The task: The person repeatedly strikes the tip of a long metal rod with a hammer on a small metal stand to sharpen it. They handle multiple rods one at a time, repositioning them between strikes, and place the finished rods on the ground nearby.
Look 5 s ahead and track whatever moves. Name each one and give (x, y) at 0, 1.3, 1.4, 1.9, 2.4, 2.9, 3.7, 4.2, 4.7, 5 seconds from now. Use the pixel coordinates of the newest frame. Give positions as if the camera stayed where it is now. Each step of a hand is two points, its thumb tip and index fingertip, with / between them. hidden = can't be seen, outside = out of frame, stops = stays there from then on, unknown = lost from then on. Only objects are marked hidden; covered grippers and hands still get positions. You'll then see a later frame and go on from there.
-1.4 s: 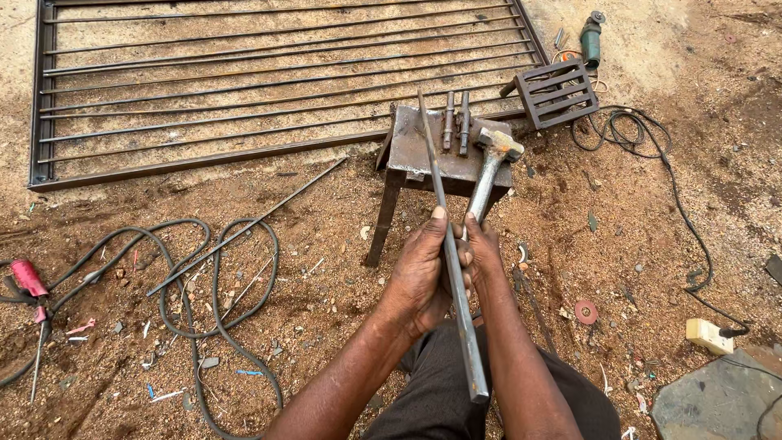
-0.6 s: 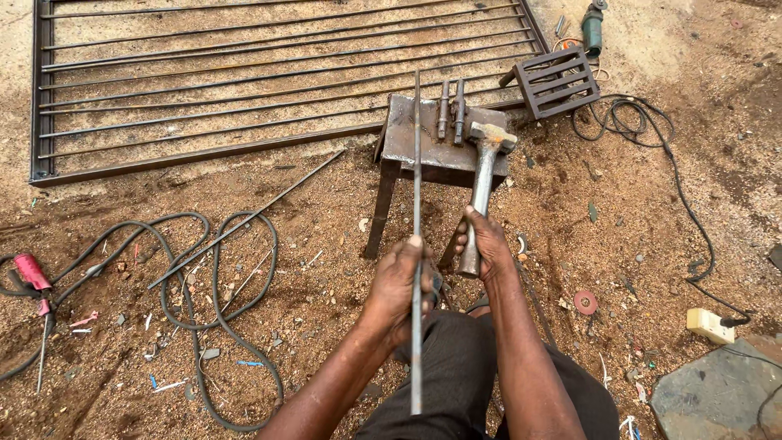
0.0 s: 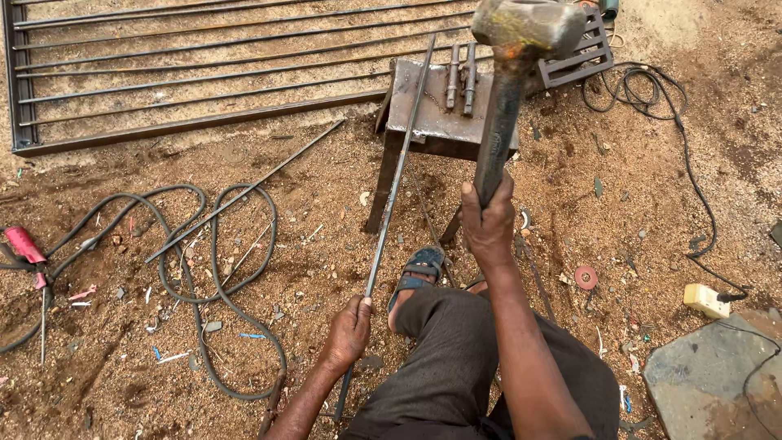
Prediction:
steel hammer with metal handle: (505, 98) (432, 129) (436, 147) (464, 176) (463, 172) (464, 173) (464, 172) (472, 187) (475, 99) (472, 140)
long thin metal rod: (386, 220) (363, 242) (359, 240) (400, 197) (440, 185) (450, 182) (451, 176) (397, 211) (392, 216) (390, 219)
left hand: (365, 303)/(372, 312) (332, 344)/(344, 353) (331, 328)/(340, 330) (392, 208)/(409, 203) (435, 181)/(450, 178) (443, 172)/(460, 172) (445, 159)/(453, 173) (387, 272)/(382, 259) (371, 318)/(368, 300) (368, 309)/(367, 292)
right hand: (467, 189)/(486, 171) (439, 180)/(448, 174) (433, 194)/(442, 187) (451, 202)/(439, 210) (448, 212)/(438, 218) (453, 221)/(438, 213) (459, 215)/(439, 211) (450, 217)/(451, 213) (455, 170)/(472, 156) (457, 185)/(463, 178)

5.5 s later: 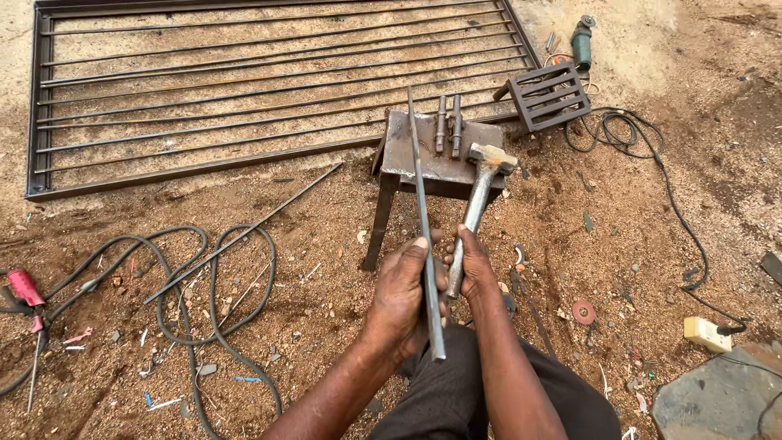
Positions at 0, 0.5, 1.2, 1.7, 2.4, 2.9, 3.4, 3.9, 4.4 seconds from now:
steel hammer with metal handle: (477, 205) (477, 197) (481, 199) (479, 198) (478, 197) (477, 197) (479, 219) (441, 150) (441, 151)
long thin metal rod: (424, 220) (443, 209) (452, 201) (450, 199) (445, 199) (441, 198) (415, 151) (410, 130) (408, 122)
left hand: (416, 240)/(440, 235) (444, 234)/(468, 234) (452, 225)/(474, 242) (448, 223)/(470, 229) (443, 224)/(468, 215) (440, 226)/(469, 216) (414, 198)/(428, 204) (408, 224)/(418, 232) (403, 247)/(414, 254)
right hand: (460, 225)/(454, 233) (463, 233)/(448, 239) (473, 228)/(459, 238) (469, 231)/(454, 234) (479, 242)/(471, 234) (477, 232)/(480, 233) (463, 249)/(465, 249) (441, 209)/(454, 199) (439, 209)/(446, 204)

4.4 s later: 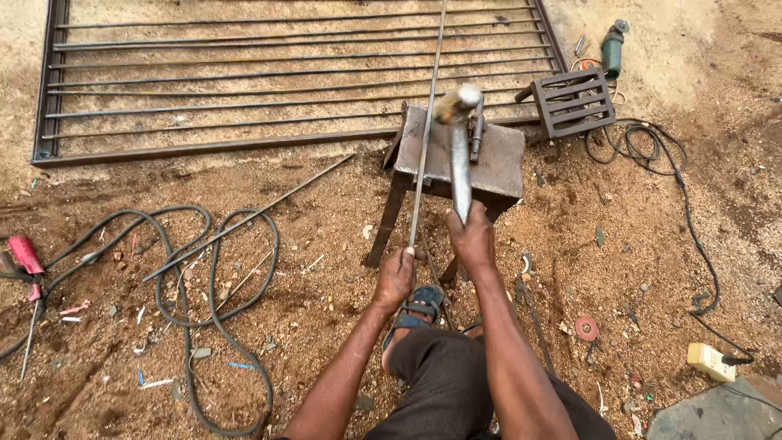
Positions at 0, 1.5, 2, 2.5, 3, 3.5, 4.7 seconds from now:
steel hammer with metal handle: (459, 156) (495, 218) (494, 221) (486, 155) (485, 197) (492, 213) (485, 210)
long thin metal rod: (428, 122) (441, 157) (426, 172) (421, 165) (424, 170) (440, 190) (434, 217)
left hand: (410, 252)/(421, 259) (439, 174)/(464, 182) (423, 249)/(433, 244) (406, 281)/(420, 297) (408, 264)/(413, 259) (433, 193)/(451, 198) (435, 225)/(445, 230)
right hand: (452, 216)/(459, 212) (475, 240)/(473, 244) (475, 244)/(478, 248) (463, 227)/(481, 211) (457, 236)/(467, 236) (468, 232)/(468, 239) (467, 230)/(467, 234)

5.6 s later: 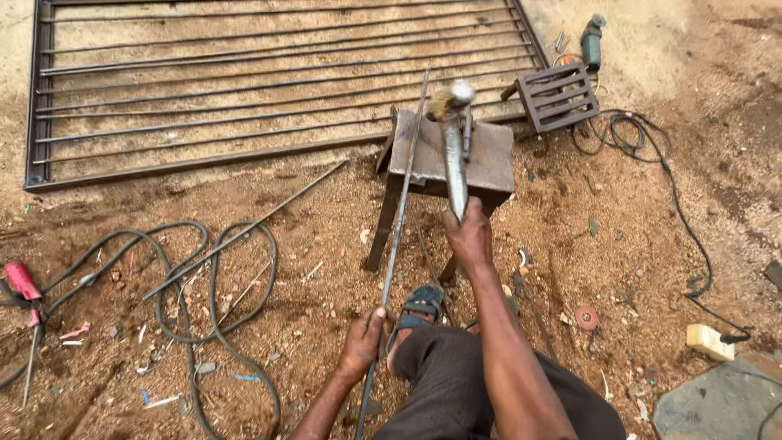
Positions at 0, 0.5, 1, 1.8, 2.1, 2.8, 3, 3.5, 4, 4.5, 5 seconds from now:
steel hammer with metal handle: (453, 156) (485, 211) (485, 203) (486, 200) (486, 200) (486, 199) (486, 204) (486, 209) (474, 202) (457, 170) (488, 198)
long thin metal rod: (393, 244) (411, 211) (447, 192) (451, 179) (448, 177) (449, 198) (457, 223) (431, 241) (372, 255) (368, 264) (374, 249)
left hand: (381, 305)/(393, 314) (401, 213)/(424, 213) (445, 210)/(469, 212) (456, 213)/(484, 212) (457, 216)/(484, 211) (453, 251)/(486, 246) (463, 284)/(500, 280) (433, 337)/(452, 334) (325, 422)/(327, 420) (323, 433)/(323, 430) (370, 267)/(364, 257)
right hand: (451, 211)/(461, 208) (466, 234)/(472, 235) (470, 224)/(464, 228) (469, 232)/(457, 229) (463, 238)/(460, 232) (473, 235)/(464, 241) (469, 230)/(467, 233) (483, 225)/(467, 229) (458, 243)/(465, 236) (447, 213)/(457, 209) (470, 248)/(482, 235)

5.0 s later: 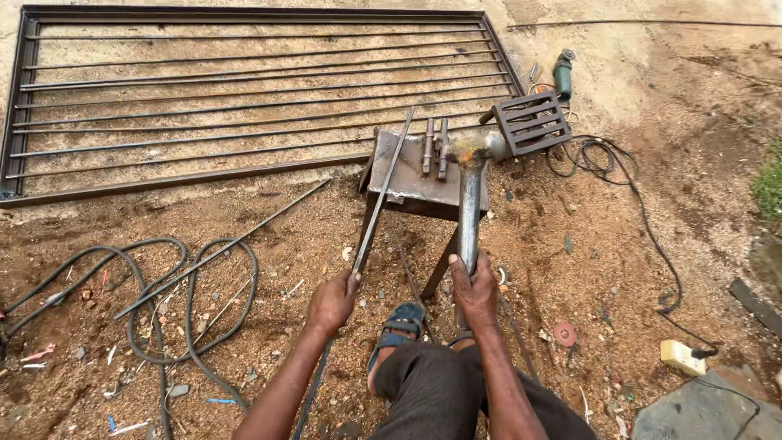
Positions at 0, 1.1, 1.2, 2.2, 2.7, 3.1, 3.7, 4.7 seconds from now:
steel hammer with metal handle: (469, 208) (438, 172) (445, 167) (458, 185) stops
long thin metal rod: (359, 259) (366, 245) (363, 236) (421, 214) (431, 219) (440, 221) (365, 239) outside
left hand: (355, 277)/(350, 268) (342, 304)/(333, 304) (345, 297)/(336, 297) (425, 232)/(442, 231) (432, 257)/(456, 259) (451, 270)/(474, 270) (338, 382)/(350, 383) (272, 353)/(275, 356)
right hand: (451, 257)/(464, 245) (434, 217)/(446, 209) (437, 221)/(446, 216) (452, 231)/(444, 230) (441, 212)/(427, 214) (448, 209)/(431, 209) (358, 279)/(350, 287) (418, 233)/(412, 227)

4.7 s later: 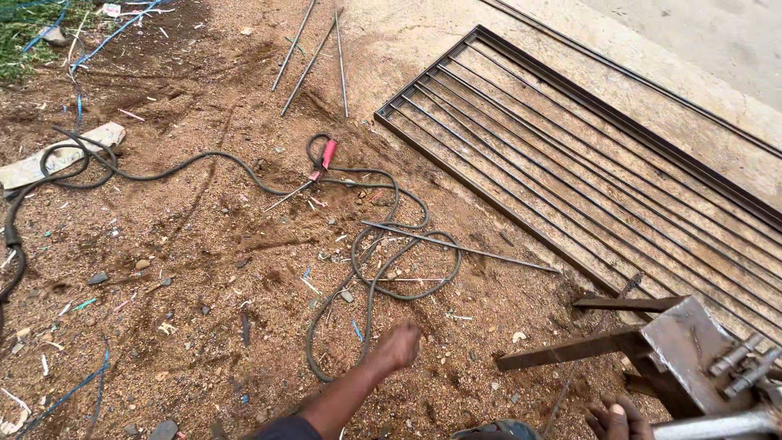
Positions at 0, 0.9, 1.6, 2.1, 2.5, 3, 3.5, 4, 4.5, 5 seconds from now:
long thin metal rod: (459, 247) (459, 247) (460, 251) (482, 282) (503, 312) (664, 279) (667, 365) (745, 403) (739, 361) (718, 326)
left hand: (412, 337)/(411, 342) (416, 280)/(413, 275) (425, 263)/(432, 247) unknown
right hand: (622, 396)/(620, 384) (582, 314)/(591, 306) (593, 343)/(606, 334) (614, 355)/(618, 345) (613, 355)/(618, 352) (581, 380)/(603, 350) outside outside outside (597, 428)/(596, 414)

